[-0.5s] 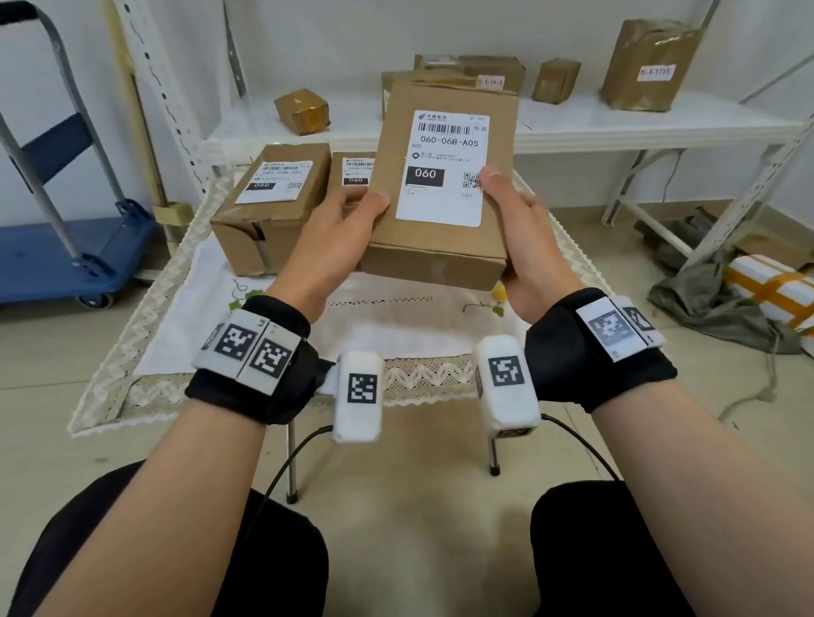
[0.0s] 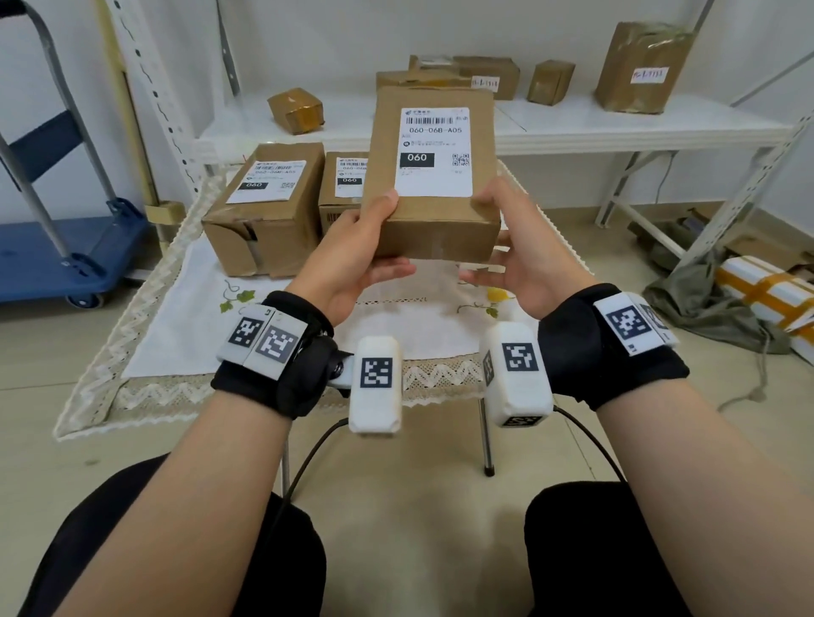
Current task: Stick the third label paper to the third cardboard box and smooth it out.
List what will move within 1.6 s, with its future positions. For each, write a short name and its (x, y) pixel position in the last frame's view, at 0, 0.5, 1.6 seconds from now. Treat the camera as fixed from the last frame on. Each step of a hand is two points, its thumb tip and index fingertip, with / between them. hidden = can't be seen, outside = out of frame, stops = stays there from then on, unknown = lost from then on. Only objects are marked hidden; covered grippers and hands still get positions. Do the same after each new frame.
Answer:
flat cardboard box with white shipping label: (432, 172) (484, 166) (453, 207)
left hand: (396, 192)/(401, 212) (392, 191)/(387, 211) (411, 206)/(409, 226)
right hand: (473, 195)/(472, 199) (518, 179)/(522, 195) (487, 248)/(492, 245)

